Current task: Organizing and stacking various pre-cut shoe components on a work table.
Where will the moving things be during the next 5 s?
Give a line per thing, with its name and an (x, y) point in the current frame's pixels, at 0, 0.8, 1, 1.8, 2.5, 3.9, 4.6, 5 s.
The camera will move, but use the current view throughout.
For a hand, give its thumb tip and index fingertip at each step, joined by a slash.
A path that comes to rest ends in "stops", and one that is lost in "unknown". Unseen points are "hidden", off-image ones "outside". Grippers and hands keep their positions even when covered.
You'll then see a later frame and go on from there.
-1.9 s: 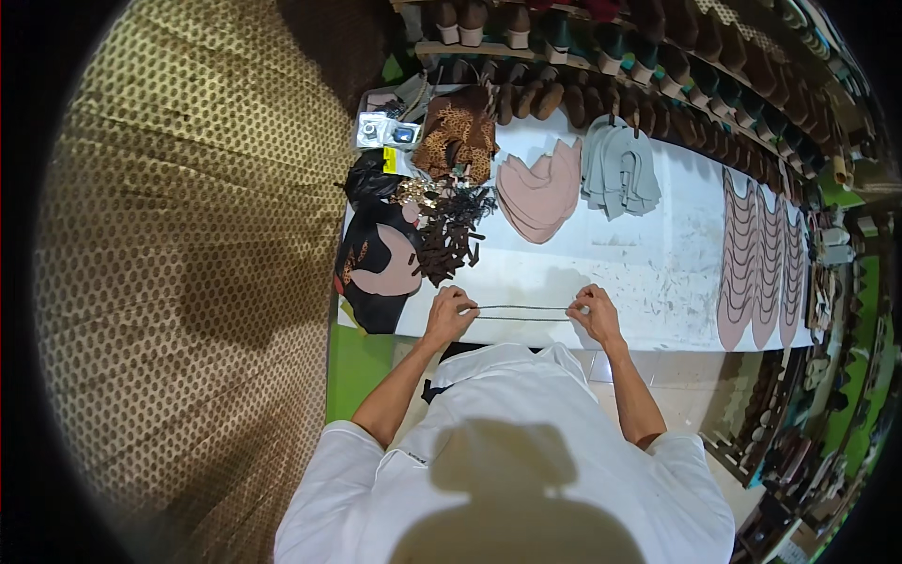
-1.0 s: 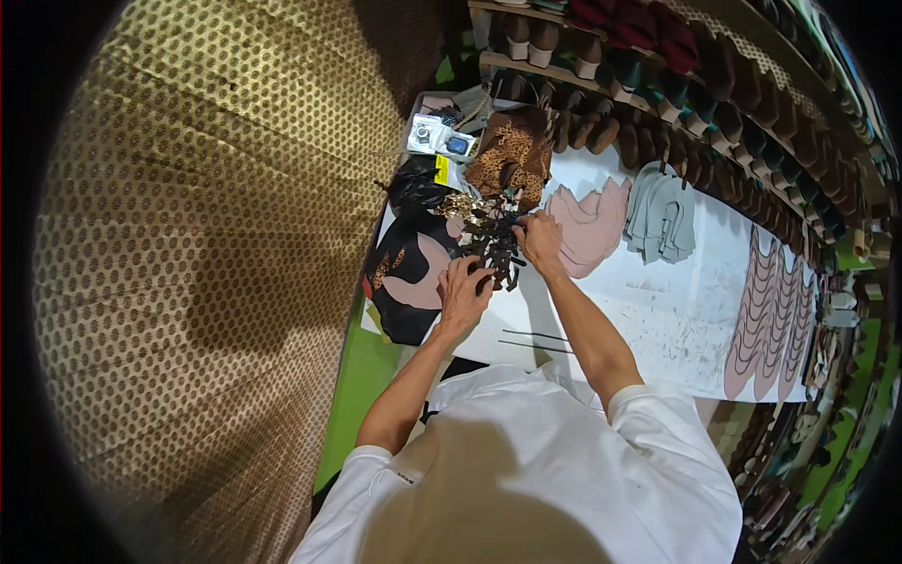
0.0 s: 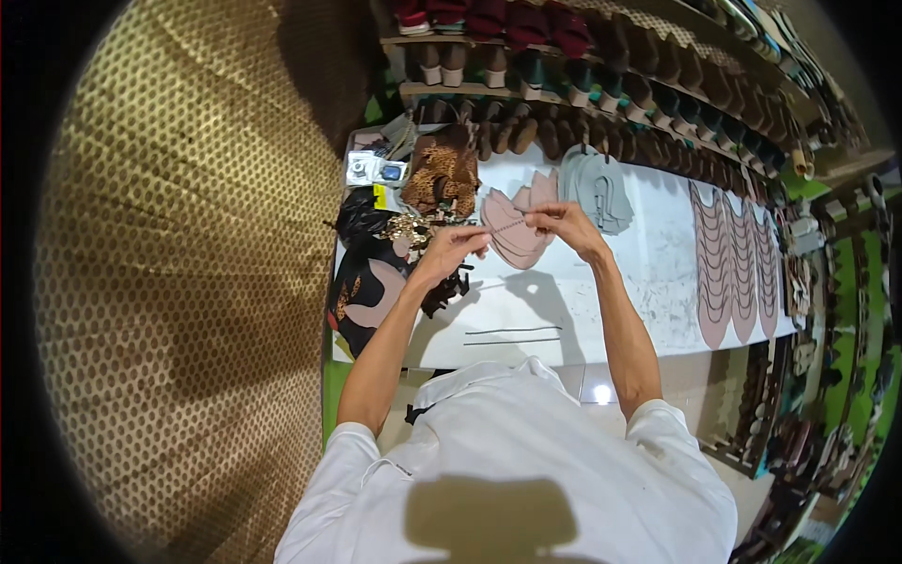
thin dark strip: (507, 224) (522, 304) (517, 307) (513, 323) stops
short bent dark strip: hidden hidden hidden hidden hidden (439, 238) (478, 217) (523, 277)
left hand: (488, 239)/(491, 236) (488, 315)/(480, 308) (475, 316)/(478, 312) (484, 313)/(485, 304) (514, 309)/(510, 305) (424, 249)/(423, 238) (468, 207)/(472, 204) (504, 285)/(504, 281)
right hand: (527, 219)/(525, 218) (553, 308)/(558, 304) (555, 312)/(560, 311) (567, 305)/(567, 294) (546, 299)/(545, 296) (449, 234)/(449, 236) (484, 213)/(482, 213) (540, 275)/(536, 275)

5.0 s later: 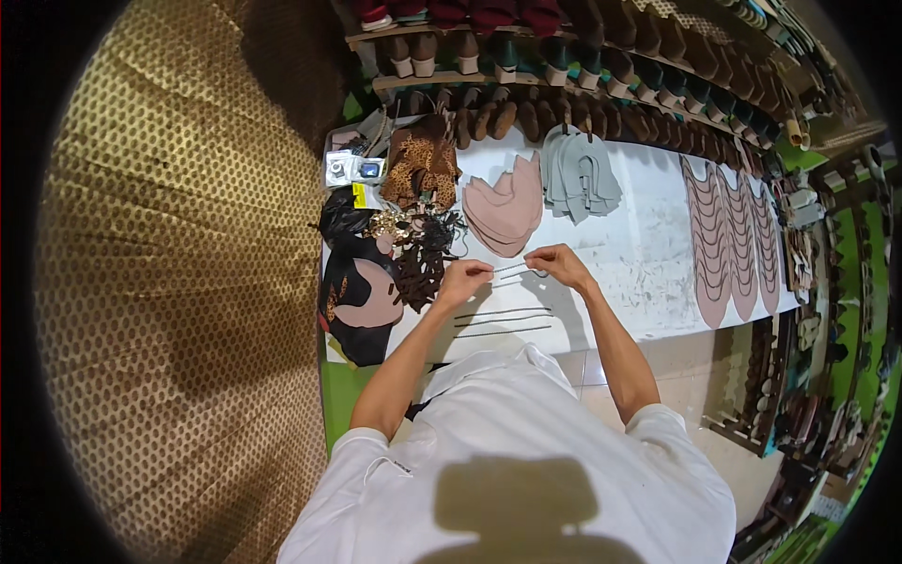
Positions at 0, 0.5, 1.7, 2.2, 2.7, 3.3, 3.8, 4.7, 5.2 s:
short bent dark strip: (510, 266) (532, 266) (539, 264) stops
thin dark strip: hidden hidden (485, 226) (504, 302) stops
thin dark strip: hidden hidden hidden hidden hidden hidden hidden (430, 203) (458, 192)
left hand: (491, 276)/(491, 271) (492, 265)/(492, 261) (478, 233)/(481, 232) (471, 313)/(470, 308) (448, 311)/(452, 303) (457, 318)/(455, 316) (457, 320)/(453, 317) (407, 241)/(403, 233) (462, 213)/(466, 200)
right hand: (527, 263)/(524, 263) (549, 258)/(553, 251) (496, 228)/(490, 222) (536, 297)/(536, 296) (547, 302)/(546, 300) (556, 304)/(554, 302) (518, 269)/(520, 266) (434, 191)/(430, 192) (461, 176)/(457, 174)

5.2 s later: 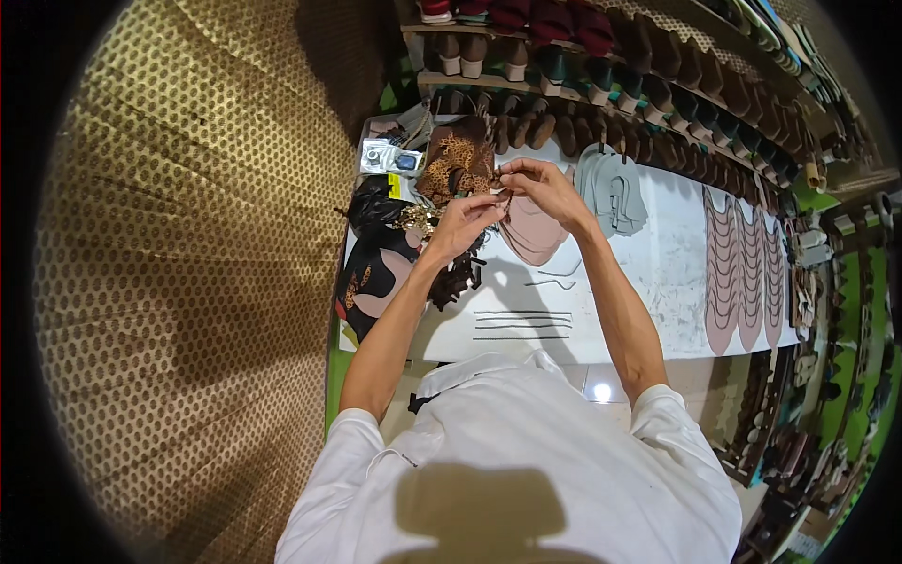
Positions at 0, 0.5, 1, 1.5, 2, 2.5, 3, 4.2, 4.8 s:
thin dark strip: (500, 193) (509, 205) (526, 214) (523, 291) (518, 301) stops
thin dark strip: hidden hidden hidden hidden hidden hidden hidden (472, 197) (502, 236)
left hand: (502, 215)/(505, 203) (505, 211)/(509, 192) (522, 225)/(526, 214) (487, 297)/(488, 290) (476, 307)/(480, 300) (478, 305)/(479, 301) (478, 306)/(478, 303) (448, 251)/(451, 242) (483, 226)/(486, 204)
right hand: (507, 178)/(502, 175) (516, 202)/(512, 176) (532, 213)/(524, 201) (558, 290)/(555, 292) (552, 306)/(554, 302) (562, 306)/(564, 305) (567, 303)/(569, 301) (495, 186)/(505, 189) (510, 224)/(508, 224)

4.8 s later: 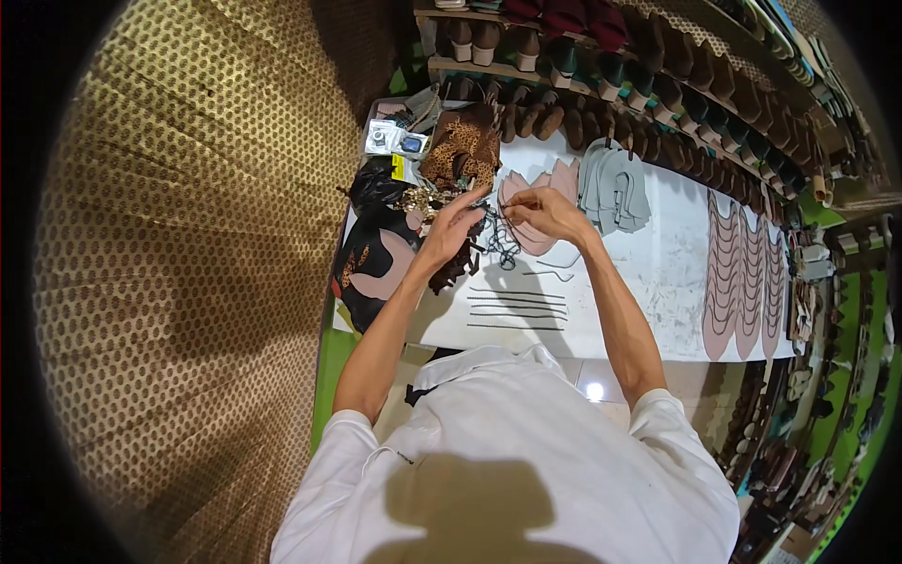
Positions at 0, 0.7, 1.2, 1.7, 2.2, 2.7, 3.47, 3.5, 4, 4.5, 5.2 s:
thin dark strip: (498, 214) (525, 242) (520, 287) stops
thin dark strip: hidden hidden hidden hidden hidden (492, 248) (491, 175) (488, 174) (484, 203) (517, 322) (515, 336)
left hand: (483, 211)/(487, 190) (492, 241)/(496, 242) (481, 286)/(480, 282) (479, 284)/(478, 281) (473, 287)/(476, 283) (469, 267)/(473, 259) (477, 167)/(479, 159) (472, 163)/(473, 156) (434, 207)/(434, 197) (471, 329)/(472, 325) (467, 341)/(467, 335)
right hand: (510, 211)/(508, 212) (556, 247)/(554, 246) (560, 292)/(558, 292) (558, 291)/(559, 290) (557, 285)/(562, 285) (496, 247)/(505, 250) (500, 180)/(498, 182) (500, 182)/(499, 184) (532, 204)/(529, 204) (561, 324)/(560, 322) (557, 339)/(562, 338)

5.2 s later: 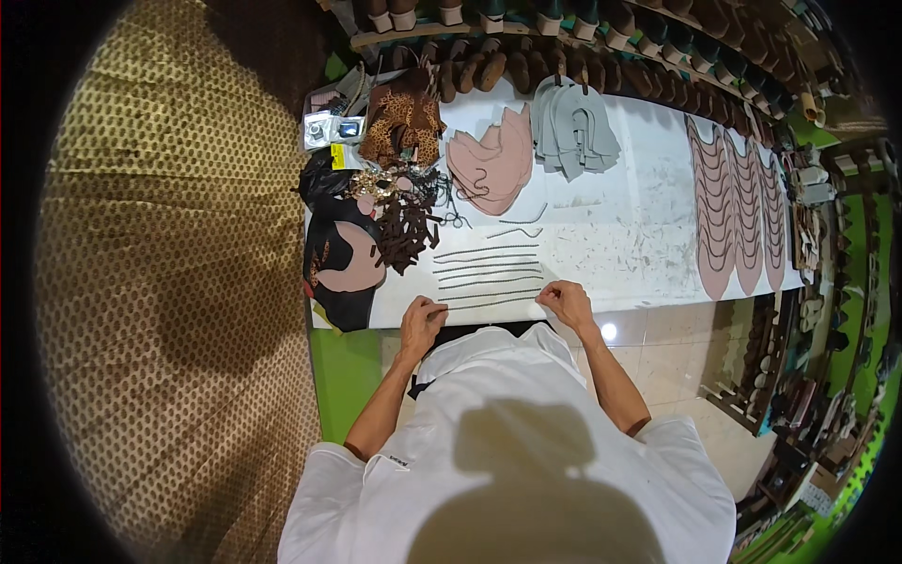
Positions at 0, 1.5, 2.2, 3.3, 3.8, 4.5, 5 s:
thin dark strip: hidden (465, 172) (495, 309) stops
left hand: (444, 315)/(444, 308) (439, 195)/(447, 188) (452, 316)/(450, 312) (441, 319)/(441, 309) (435, 307)/(435, 298) (426, 266)/(426, 258) (412, 241)/(412, 234)
right hand: (539, 298)/(545, 296) (501, 156)/(496, 154) (539, 298)/(537, 296) (551, 291)/(548, 285) (549, 269)/(544, 264) (539, 223)/(539, 220) (447, 186)/(448, 179)

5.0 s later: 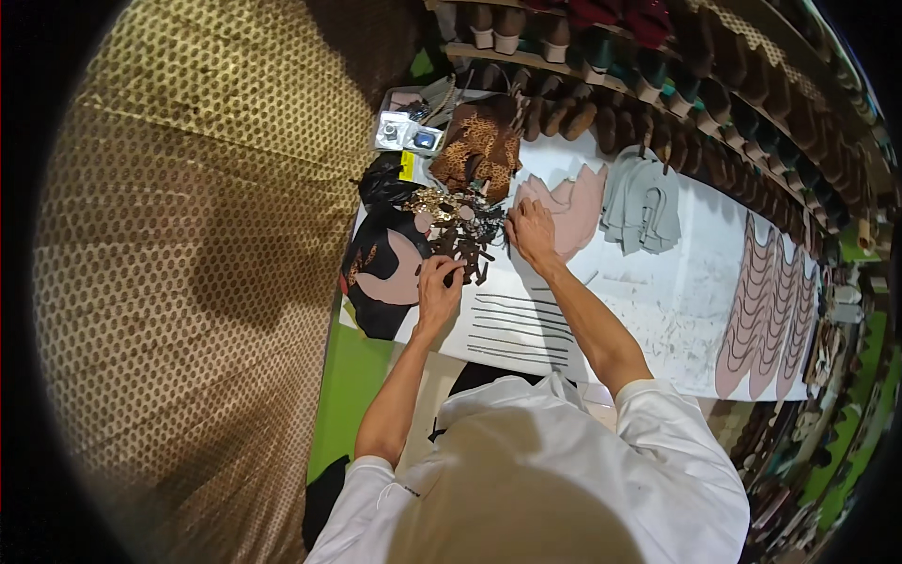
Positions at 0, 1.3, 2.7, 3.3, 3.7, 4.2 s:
thin dark strip: (538, 229) (538, 229) hidden (535, 227) (545, 211) (535, 298)
long curly dark strip: (510, 221) (548, 211) (597, 264) stops
left hand: (460, 271)/(462, 263) (517, 197)/(527, 189) (576, 250)/(582, 238) (529, 229)/(526, 225) (532, 208)/(533, 209) (496, 306)/(500, 301)
right hand: (507, 223)/(510, 217) (589, 181)/(583, 176) (635, 289)/(638, 281) (599, 238)/(601, 226) (565, 227)/(559, 224) (571, 306)/(567, 306)

